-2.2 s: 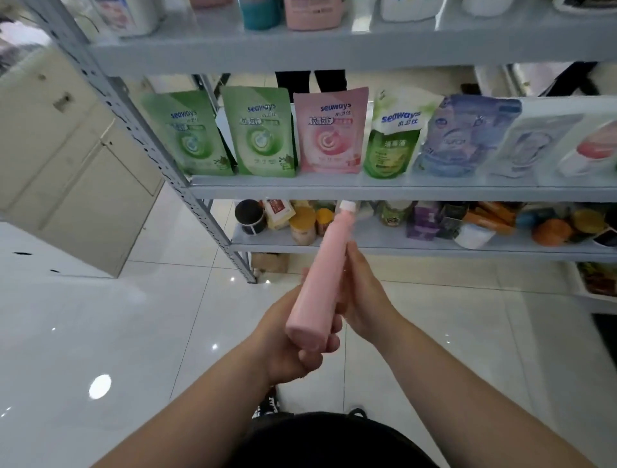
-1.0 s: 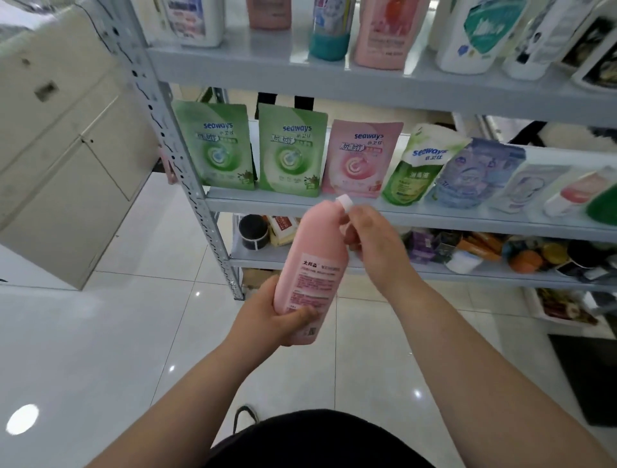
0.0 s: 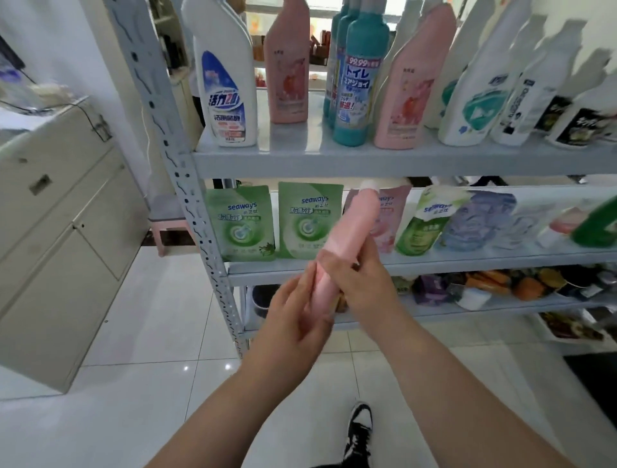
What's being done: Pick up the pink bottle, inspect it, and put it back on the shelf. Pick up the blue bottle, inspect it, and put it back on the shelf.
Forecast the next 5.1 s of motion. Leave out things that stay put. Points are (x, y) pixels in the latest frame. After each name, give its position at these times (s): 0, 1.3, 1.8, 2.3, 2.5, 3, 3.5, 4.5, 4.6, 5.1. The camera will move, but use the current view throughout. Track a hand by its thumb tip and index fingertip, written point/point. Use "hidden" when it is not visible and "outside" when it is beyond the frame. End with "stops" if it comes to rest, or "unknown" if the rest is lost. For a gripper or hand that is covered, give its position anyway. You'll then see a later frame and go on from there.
pink angled-neck cleaner bottle: (342, 251) (273, 99) (280, 90) (274, 81) (274, 81) (274, 81) (274, 81) (274, 81) hidden hidden
pink angled-neck cleaner bottle: (412, 82) (418, 72) (435, 59) (311, 68) (299, 73) (296, 75) (293, 87) stops
teal bottle with pink cap: (359, 75) (359, 75) (359, 75) (359, 75) (359, 75) (359, 75) (359, 75) (392, 150) (379, 171) (377, 257)
left hand: (328, 313)/(317, 262) (298, 110)/(283, 100) (298, 122)/(274, 90) (272, 187)/(266, 159) (273, 188)/(270, 159) (269, 191)/(268, 160) (333, 163)/(318, 129) (398, 177)/(380, 163) (367, 196)/(385, 194) (358, 287)/(348, 249)
right hand: (317, 258)/(331, 225) (398, 121)/(423, 99) (403, 120)/(431, 92) (305, 118)/(327, 93) (296, 118)/(318, 94) (295, 137)/(317, 107) (380, 173)/(382, 150) (412, 155)/(394, 138) (394, 180)/(382, 161) (359, 268)/(351, 256)

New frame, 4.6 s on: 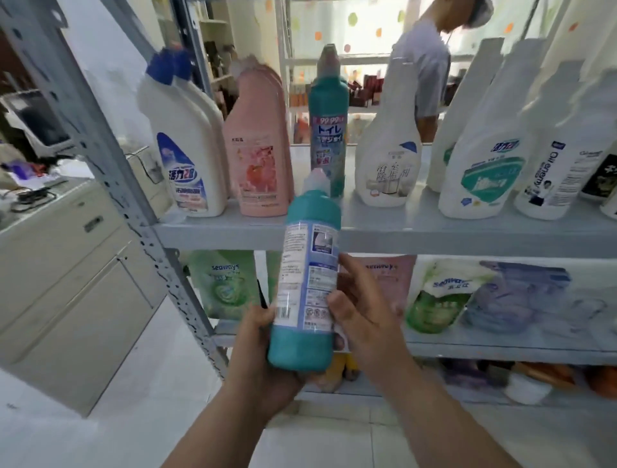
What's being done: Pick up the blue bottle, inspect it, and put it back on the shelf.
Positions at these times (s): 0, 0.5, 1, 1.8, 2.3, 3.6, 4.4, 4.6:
teal bottle with pink cap: (308, 275) (280, 403) (312, 462) outside outside (329, 414) (297, 328) (339, 260)
left hand: (287, 308)/(328, 296) (253, 440)/(263, 372) (291, 465)/(296, 416) outside/(458, 446) outside outside/(324, 403) (291, 336)/(303, 301) (331, 283)/(334, 232)
right hand: (321, 291)/(323, 255) (259, 411)/(289, 367) (316, 414)/(329, 377) (476, 424)/(459, 455) outside/(471, 410) (339, 370)/(361, 375) (293, 364)/(315, 302) (325, 295)/(351, 236)

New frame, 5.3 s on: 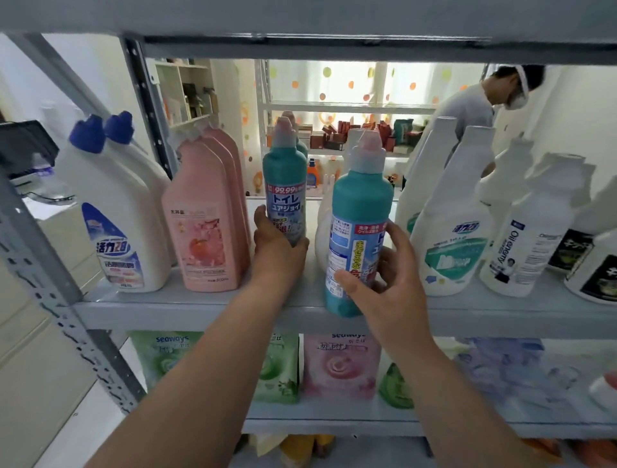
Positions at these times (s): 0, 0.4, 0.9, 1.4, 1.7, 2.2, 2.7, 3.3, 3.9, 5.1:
teal bottle with pink cap: (357, 232) (346, 228) (280, 208) (277, 215) stops
teal bottle with pink cap: (284, 188) (268, 228) (208, 302) (218, 368) (245, 460) outside outside outside outside (252, 464)
left hand: (305, 237)/(265, 206) (291, 288)/(259, 241) (225, 364)/(197, 310) (205, 435)/(216, 375) outside/(253, 461) outside outside outside outside outside
right hand: (336, 275)/(380, 219) (323, 269)/(367, 216) (261, 241)/(296, 196) (237, 314)/(246, 284) (229, 439)/(255, 377) outside outside outside outside (247, 460)/(251, 406)

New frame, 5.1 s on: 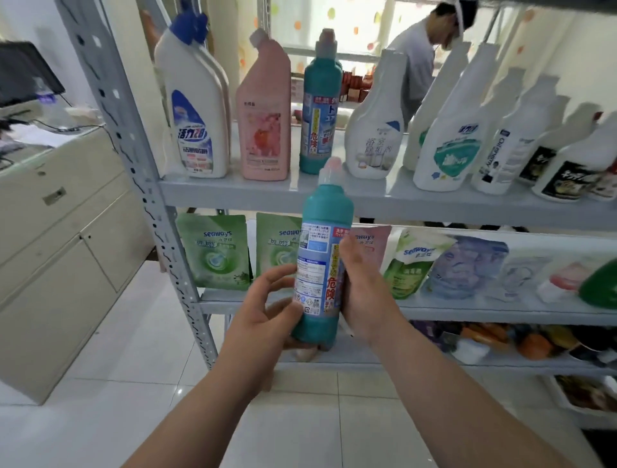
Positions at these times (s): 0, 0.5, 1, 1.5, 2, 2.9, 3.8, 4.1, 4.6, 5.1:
teal bottle with pink cap: (322, 261) (400, 146) (405, 126) (399, 128) (400, 127) (382, 128) (322, 124) (322, 117) (319, 133) (319, 133)
teal bottle with pink cap: (356, 142) (356, 142) (328, 106) (324, 110) (338, 66) (336, 26) (244, 228) (250, 228) (271, 246) (329, 268)
left hand: (297, 301)/(298, 269) (353, 141)/(362, 119) (353, 44)/(347, 27) (341, 69)/(337, 45) (345, 35)/(348, 19) (336, 44)/outside (244, 163)/(228, 125) (255, 167)/(240, 128) (270, 168)/(262, 150) (316, 264)/(327, 255)
right hand: (331, 237)/(317, 233) (401, 132)/(410, 117) (411, 118)/(417, 95) (404, 119)/(408, 99) (403, 114)/(409, 98) (378, 119)/(394, 96) (302, 120)/(335, 101) (301, 114)/(333, 97) (293, 185)/(289, 174) (323, 273)/(343, 242)

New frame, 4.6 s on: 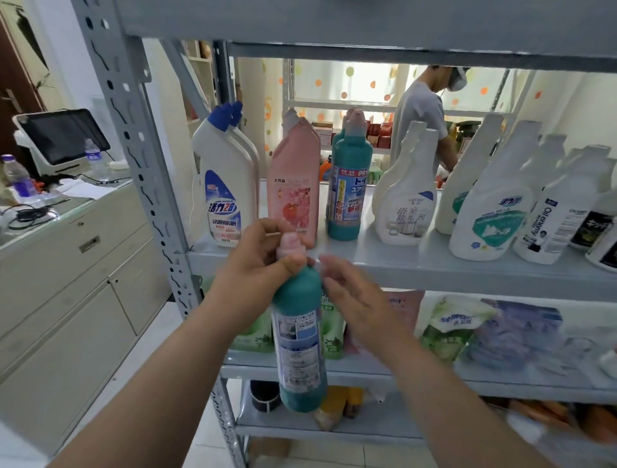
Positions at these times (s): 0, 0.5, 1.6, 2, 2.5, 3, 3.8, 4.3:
teal bottle with pink cap: (298, 328) (372, 366) outside outside outside outside outside (313, 446)
left hand: (301, 257)/(292, 237) (352, 367)/(361, 347) outside outside outside outside outside outside/(298, 424)
right hand: (325, 272)/(319, 254) (360, 380)/(381, 337) outside/(521, 455) outside/(512, 459) (487, 447)/(457, 423) outside/(391, 410) (342, 429)/(374, 434) (325, 428)/(341, 368)

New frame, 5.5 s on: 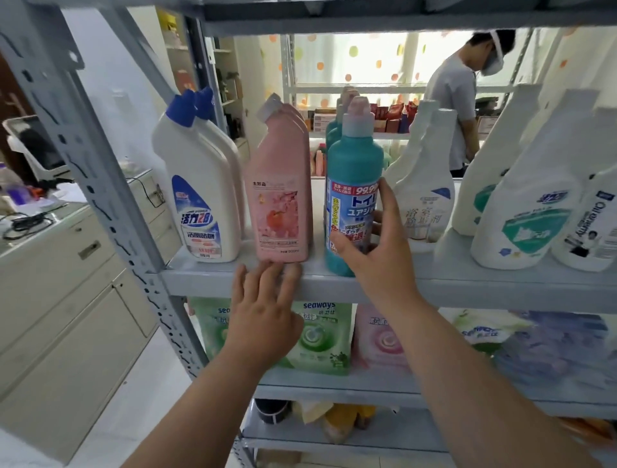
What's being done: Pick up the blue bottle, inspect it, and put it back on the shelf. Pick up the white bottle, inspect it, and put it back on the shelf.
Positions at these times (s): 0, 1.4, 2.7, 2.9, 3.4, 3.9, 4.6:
teal bottle with pink cap: (352, 195) (336, 197) stops
white bottle with blue corner label: (424, 185) (424, 185) (466, 320) (437, 414) outside outside outside
left hand: (289, 313)/(288, 268) (311, 311)/(303, 273) (452, 361)/(431, 316) (397, 421)/(397, 386) outside outside outside
right hand: (333, 234)/(379, 179) (415, 314)/(416, 276) (475, 357)/(472, 318) (453, 444)/(437, 387) outside outside outside

